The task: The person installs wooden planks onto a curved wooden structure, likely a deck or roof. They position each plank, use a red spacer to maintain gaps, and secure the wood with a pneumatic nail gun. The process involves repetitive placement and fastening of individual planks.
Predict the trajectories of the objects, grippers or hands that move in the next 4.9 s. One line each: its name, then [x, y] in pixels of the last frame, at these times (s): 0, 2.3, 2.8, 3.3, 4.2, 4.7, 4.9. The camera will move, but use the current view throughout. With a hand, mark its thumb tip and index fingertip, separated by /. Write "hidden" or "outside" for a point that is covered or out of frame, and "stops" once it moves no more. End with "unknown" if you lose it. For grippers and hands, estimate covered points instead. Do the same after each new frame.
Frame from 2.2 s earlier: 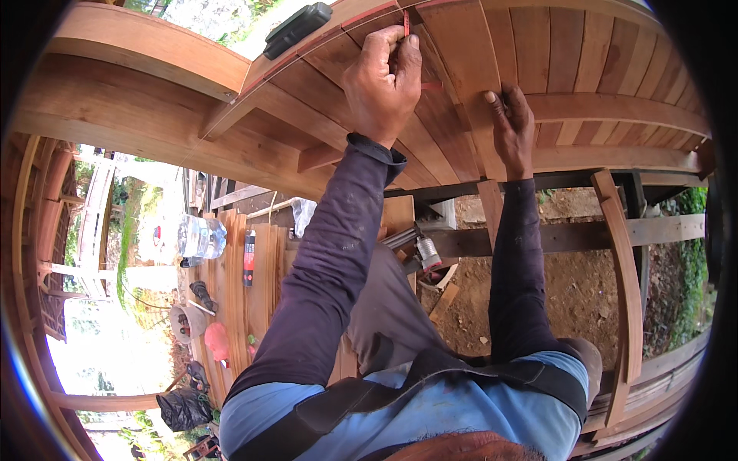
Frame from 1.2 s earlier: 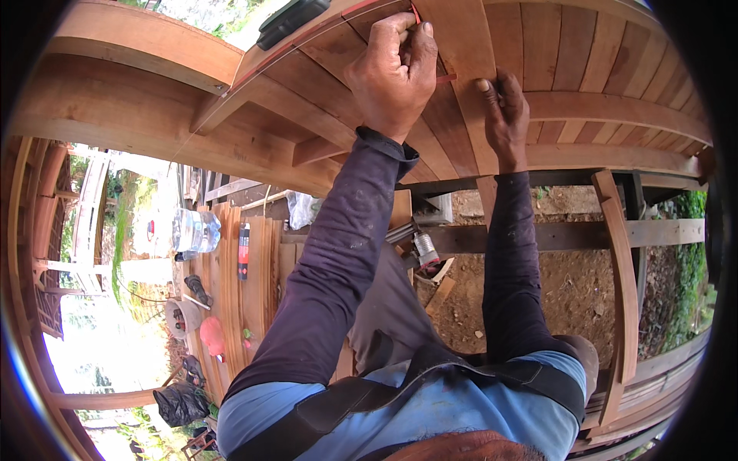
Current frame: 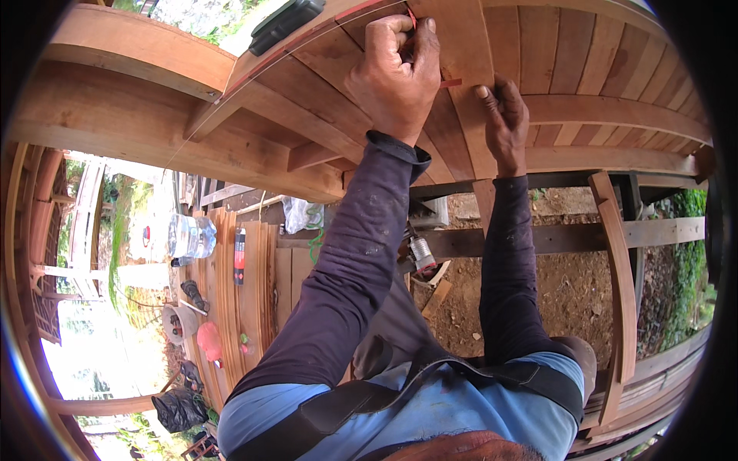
pneumatic nail gun: [417, 250] [413, 252] [429, 239] [465, 210] [522, 102] [510, 102] [512, 102]
wooden plank with red end: [467, 69] [469, 151] [483, 107] [467, 73] [462, 89] [463, 81] [462, 76]
small red spacer: [412, 17] hidden hidden [418, 29] [420, 26] stops
left hand: [431, 25]/[409, 28] [453, 34]/[412, 53] [458, 40]/[414, 59] [454, 43]/[424, 51] [453, 40]/[423, 53] [452, 40]/[428, 47] [453, 41]/[429, 52]
right hand: [478, 88]/[480, 75] [406, 260]/[412, 267] [422, 241]/[421, 241] [446, 209]/[450, 216] [483, 125]/[500, 103] [479, 127]/[513, 97] [478, 133]/[509, 106]

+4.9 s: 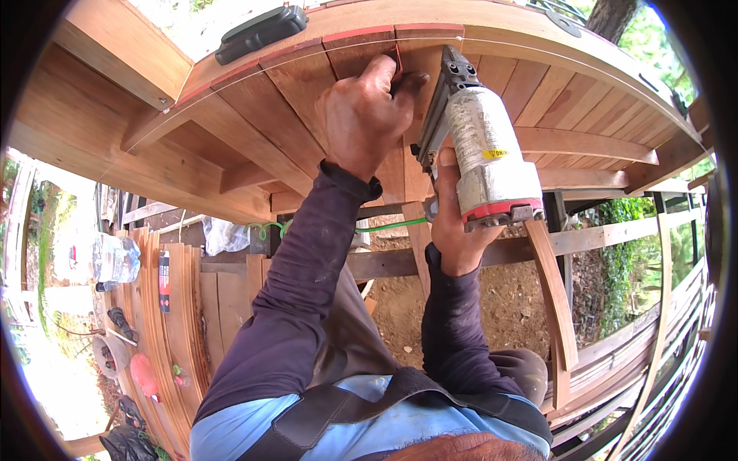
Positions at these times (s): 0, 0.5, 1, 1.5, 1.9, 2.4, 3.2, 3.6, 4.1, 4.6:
pneumatic nail gun: [477, 144] [474, 144] [475, 136] [495, 142] [485, 157] [433, 190] [419, 258] [420, 255] [413, 255] [430, 258]
wooden plank with red end: [555, 282] [555, 282] [555, 282] [555, 282] [555, 282] [555, 282] [555, 282] [555, 282] [555, 282] [560, 306]
small red spacer: [398, 58] [401, 59] [401, 58] [412, 57] [401, 58] [388, 142] hidden hidden hidden hidden
left hand: [421, 78]/[395, 85] [416, 77]/[397, 84] [415, 78]/[398, 83] [417, 83]/[400, 83] [424, 75]/[394, 87] [401, 168]/[395, 182] outside outside outside outside
right hand: [434, 167]/[466, 143] [439, 165]/[449, 143] [441, 161]/[454, 135] [433, 168]/[456, 148] [459, 175]/[468, 150] [428, 206]/[423, 188] [423, 262]/[417, 260] [426, 262]/[406, 277] [395, 241]/[398, 255] [524, 235]/[530, 228]

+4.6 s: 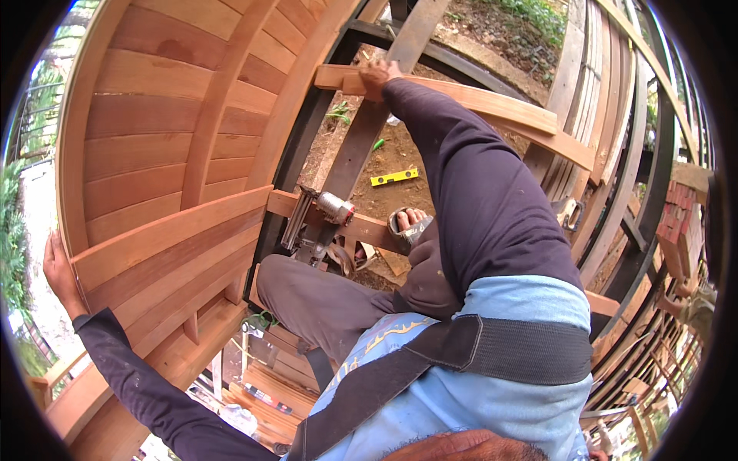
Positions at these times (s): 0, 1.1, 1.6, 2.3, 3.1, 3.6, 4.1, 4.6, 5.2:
wooden plank with red end: [467, 99] [142, 118] [96, 329] [90, 353] [88, 384] [79, 381] [79, 378] [79, 375] [79, 372]
left hand: [53, 237]/[56, 230] [57, 231]/[63, 235] [27, 276]/[25, 268] [108, 249]/[116, 250] [95, 238]/[103, 247] [93, 235]/[101, 247] [89, 237]/[103, 252] [92, 235]/[100, 248] [93, 233]/[102, 249]
right hand: [365, 93]/[364, 81] [236, 91]/[200, 25] [149, 186]/[133, 161] [113, 210]/[107, 196] [109, 216]/[98, 201] stops

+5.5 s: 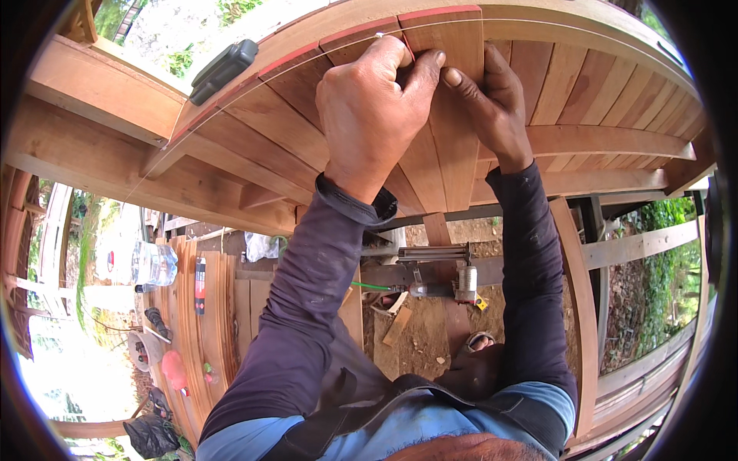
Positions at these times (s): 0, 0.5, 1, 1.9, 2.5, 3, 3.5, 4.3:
pneumatic nail gun: [453, 274] [453, 274] [453, 274] [486, 243] [525, 189] [523, 162] [525, 162] [497, 157]
wooden plank with red end: [454, 118] [456, 153] [462, 192] [462, 135] [447, 115] [437, 114] [434, 120] [415, 147]
right hand: [447, 74]/[447, 42] [555, 73]/[549, 67] [422, 291]/[429, 287] [456, 245]/[460, 245] [453, 197]/[469, 188] [449, 171]/[467, 159] [448, 172]/[462, 160] [452, 178]/[469, 153]

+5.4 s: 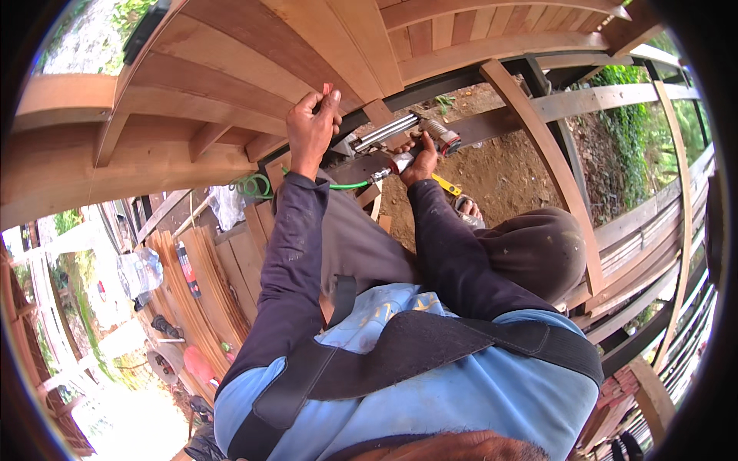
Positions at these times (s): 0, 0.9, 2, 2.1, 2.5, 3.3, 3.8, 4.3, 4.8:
pneumatic nail gun: [417, 138] [403, 154] [398, 157] [400, 157] [400, 156] [408, 155] [402, 157] stops
small red spacer: [326, 89] [375, 125] [386, 128] [387, 127] [386, 128] hidden hidden hidden hidden
left hand: [337, 93]/[335, 110] [385, 133]/[377, 127] [305, 133]/[308, 143] [307, 132]/[310, 141] [315, 130]/[318, 137] [340, 117]/[344, 125] [362, 98]/[362, 106] [399, 82]/[398, 90] [391, 71]/[395, 71]
right hand: [424, 129]/[413, 134] [400, 160]/[393, 161] [358, 201]/[360, 202] [359, 202]/[360, 201] [362, 204]/[359, 200] [357, 203]/[352, 201] [352, 201]/[349, 202] [344, 192]/[342, 197] [338, 187]/[336, 198]

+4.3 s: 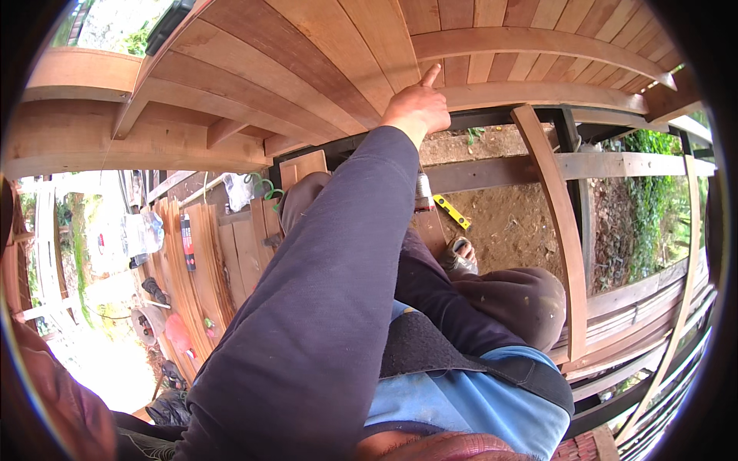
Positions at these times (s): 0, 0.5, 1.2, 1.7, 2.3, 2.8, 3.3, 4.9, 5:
small red spacer: hidden hidden hidden [274, 150] [258, 154] [224, 195] [253, 182] hidden hidden
left hand: [424, 115]/[421, 123] [420, 101]/[425, 101] [412, 46]/[412, 33] [334, 82]/[367, 66] [296, 101]/[328, 87] [273, 110]/[292, 84] [327, 91]/[319, 81] [264, 162]/[275, 157] [257, 174]/[266, 169]
right hand: [350, 207]/[348, 211] [345, 201]/[342, 211] [344, 209]/[344, 222] [342, 217]/[339, 213] [338, 209]/[343, 215] [341, 205]/[342, 216] [342, 207]/[339, 213] [337, 166]/[330, 174] [338, 164]/[330, 173]

